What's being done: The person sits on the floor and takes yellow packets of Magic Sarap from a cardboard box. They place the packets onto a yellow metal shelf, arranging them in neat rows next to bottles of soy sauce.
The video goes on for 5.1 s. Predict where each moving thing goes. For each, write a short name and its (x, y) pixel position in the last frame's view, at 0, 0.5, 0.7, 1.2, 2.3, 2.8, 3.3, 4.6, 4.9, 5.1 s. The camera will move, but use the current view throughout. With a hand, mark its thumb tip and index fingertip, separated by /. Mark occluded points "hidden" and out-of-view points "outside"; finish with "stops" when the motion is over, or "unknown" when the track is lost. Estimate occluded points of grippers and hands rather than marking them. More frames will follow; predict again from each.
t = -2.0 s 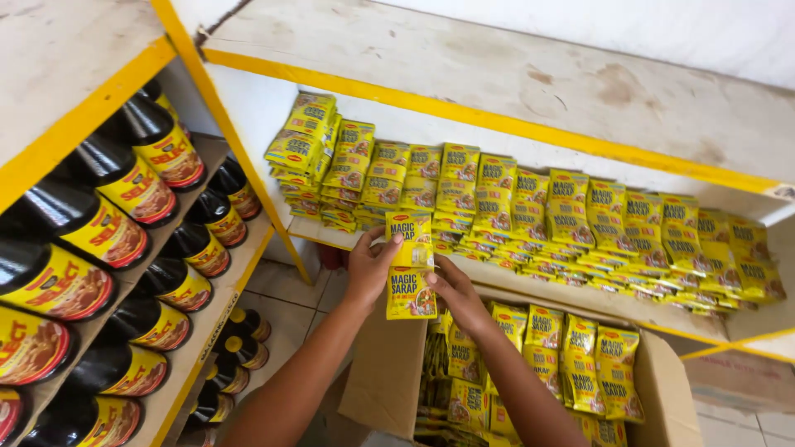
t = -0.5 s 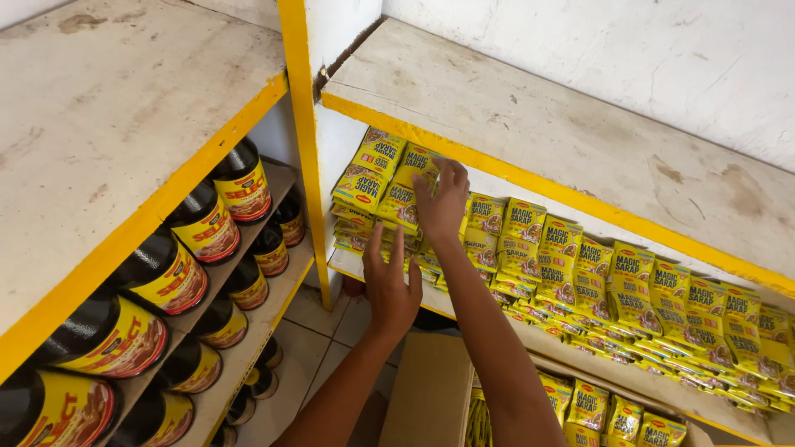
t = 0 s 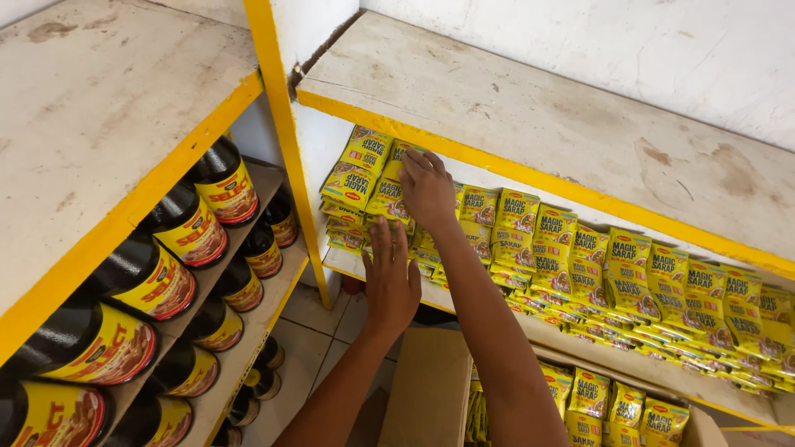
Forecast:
yellow Magic Sarap packet bundle: (545, 426) (545, 426) (545, 426) (545, 426) (565, 439) (575, 443) (588, 406) (492, 289) (458, 227) (437, 217)
left hand: (413, 262)/(397, 224) (418, 270)/(402, 230) (455, 299)/(437, 260) (528, 446)/(512, 414) outside/(534, 430) (544, 429)/(536, 400) (550, 405)/(547, 368) (466, 304)/(455, 268) (428, 271)/(417, 248) (417, 268)/(397, 241)
right hand: (402, 173)/(404, 157) (442, 193)/(444, 169) (499, 274)/(491, 252) (556, 393)/(551, 371) (580, 420)/(568, 391) (602, 446)/(571, 379) (609, 412)/(583, 365) (494, 319)/(490, 286) (461, 251)/(457, 234) (443, 231)/(438, 225)

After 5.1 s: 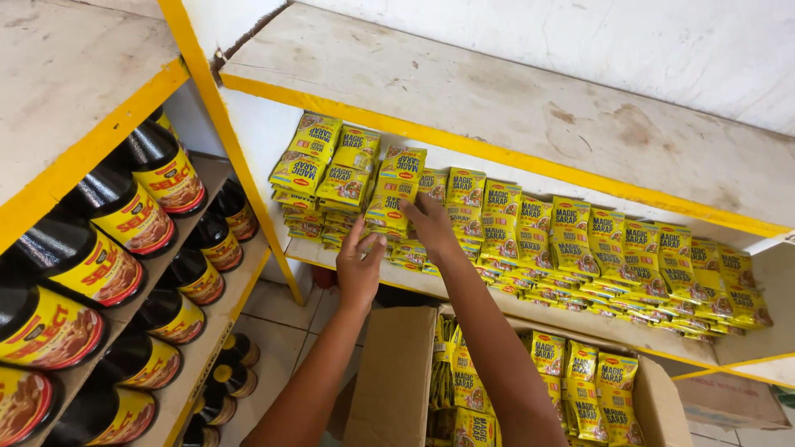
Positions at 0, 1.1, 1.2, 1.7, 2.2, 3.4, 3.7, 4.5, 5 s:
yellow Magic Sarap packet bundle: (437, 354) (437, 354) (437, 354) (437, 354) (432, 358) (471, 316) (469, 286) (434, 206) (428, 204)
left hand: (383, 240)/(364, 218) (386, 247)/(374, 219) (388, 249)/(377, 223) (430, 280)/(411, 257) (454, 332)/(444, 346) (485, 360)/(467, 312) (475, 336)/(458, 282) (427, 243)/(418, 216) (420, 238)/(402, 225)
right hand: (402, 202)/(399, 198) (393, 220)/(400, 202) (401, 220)/(404, 202) (465, 308)/(461, 308) (453, 349)/(451, 353) (498, 322)/(480, 304) (499, 297)/(485, 280) (444, 242)/(457, 221) (437, 242)/(451, 222)

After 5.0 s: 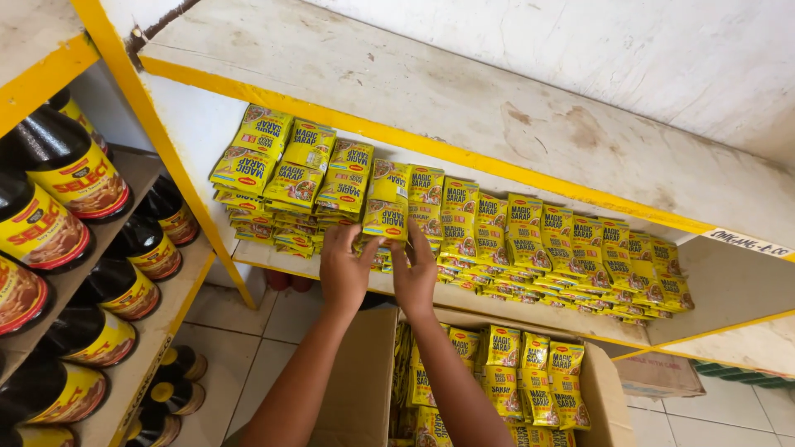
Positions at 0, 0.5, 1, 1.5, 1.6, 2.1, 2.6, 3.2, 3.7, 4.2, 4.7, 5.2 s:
yellow Magic Sarap packet bundle: (501, 369) (501, 369) (501, 369) (501, 369) (501, 369) (501, 369) (513, 376) (516, 355) (484, 272) (446, 203) (429, 193) (432, 194)
left hand: (380, 239)/(360, 226) (372, 238)/(358, 221) (377, 246)/(365, 215) (393, 260)/(381, 226) (403, 268)/(389, 235) (492, 391)/(475, 370) (505, 368)/(499, 365) (503, 349)/(498, 348) (467, 289)/(457, 267) (426, 266)/(426, 239) (424, 264)/(424, 235) (425, 266)/(418, 236)
right hand: (399, 242)/(412, 220) (388, 257)/(399, 225) (394, 232)/(404, 203) (406, 231)/(414, 204) (428, 248)/(436, 211) (538, 347)/(535, 335) (535, 367)/(538, 334) (543, 361)/(547, 316) (488, 306)/(497, 265) (450, 220)/(450, 205) (439, 205)/(437, 197) (445, 197)/(460, 175)

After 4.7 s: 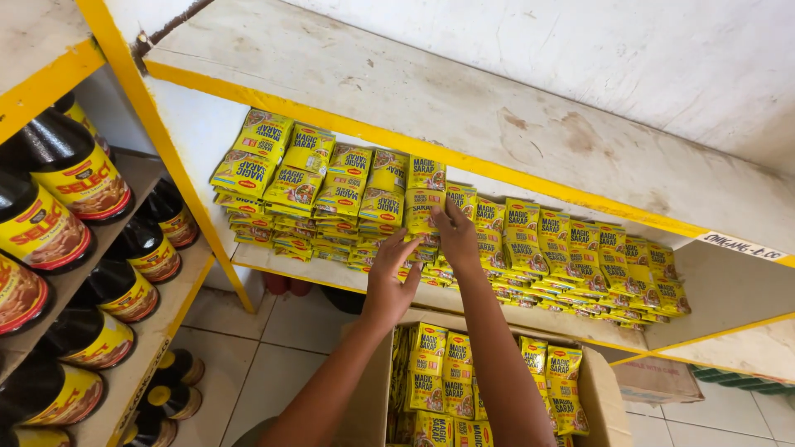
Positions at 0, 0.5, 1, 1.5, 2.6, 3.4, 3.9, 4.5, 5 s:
yellow Magic Sarap packet bundle: (425, 196) (427, 197) (422, 200) (437, 207) (433, 204) (427, 193) (441, 199) stops
left hand: (418, 265)/(419, 237) (419, 267)/(413, 238) (426, 271)/(404, 234) (434, 272)/(420, 234) (432, 270)/(410, 229) (437, 280)/(418, 230) (440, 283)/(424, 233) (508, 402)/(499, 377) (533, 388)/(525, 385)
right hand: (434, 207)/(433, 200) (440, 200)/(455, 178) (436, 189)/(450, 176) (460, 248)/(448, 200) (449, 185)/(447, 184) (417, 203)/(421, 178) (471, 227)/(463, 203) (564, 364)/(562, 352) (566, 381)/(558, 387)

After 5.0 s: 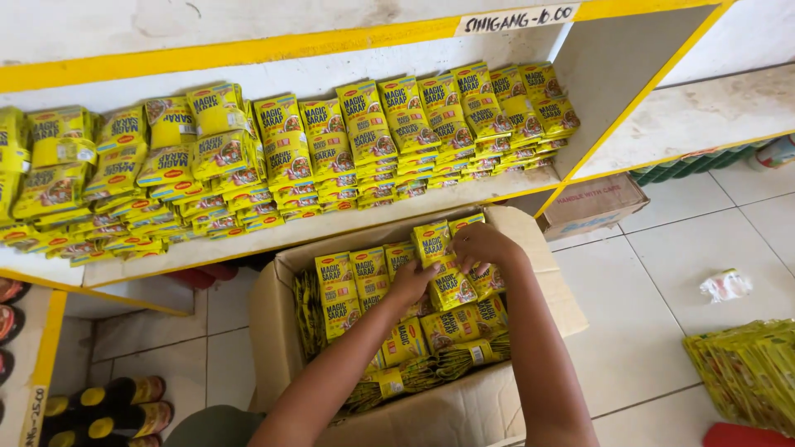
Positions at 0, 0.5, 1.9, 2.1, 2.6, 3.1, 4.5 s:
yellow Magic Sarap packet bundle: (442, 264) (404, 224) (271, 136) (272, 134) (269, 134) (253, 141) (253, 141)
yellow Magic Sarap packet bundle: (478, 257) (478, 257) (478, 257) (478, 257) (478, 257) (478, 257) (442, 234)
left hand: (438, 264)/(437, 264) (396, 223)/(397, 214) (271, 147)/(267, 117) (275, 141)/(269, 114) (272, 141)/(265, 119) (423, 222)/(418, 198) (433, 227)/(429, 221)
right hand: (453, 244)/(452, 252) (432, 263)/(415, 238) (294, 183)/(318, 153) (287, 194)/(309, 150) (298, 193)/(301, 149) (445, 196)/(446, 187) (459, 259)/(451, 219)

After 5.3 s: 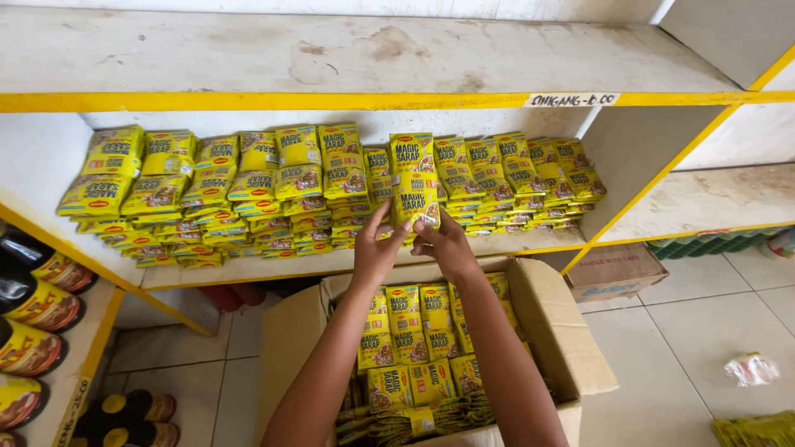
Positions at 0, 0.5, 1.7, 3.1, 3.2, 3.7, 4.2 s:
yellow Magic Sarap packet bundle: (414, 181) (392, 175) (364, 183) stops
yellow Magic Sarap packet bundle: hidden hidden hidden hidden hidden (460, 330) (439, 227)
left hand: (409, 225)/(392, 198) (399, 233)/(380, 203) (397, 245)/(385, 214) outside/(458, 441) (463, 444)/(464, 430) (453, 324)/(470, 319) (431, 228)/(424, 207)
right hand: (418, 224)/(415, 214) (401, 208)/(402, 202) (410, 216)/(415, 184) (457, 379)/(452, 374) (461, 372)/(457, 372) (486, 297)/(472, 287) (438, 265)/(453, 230)

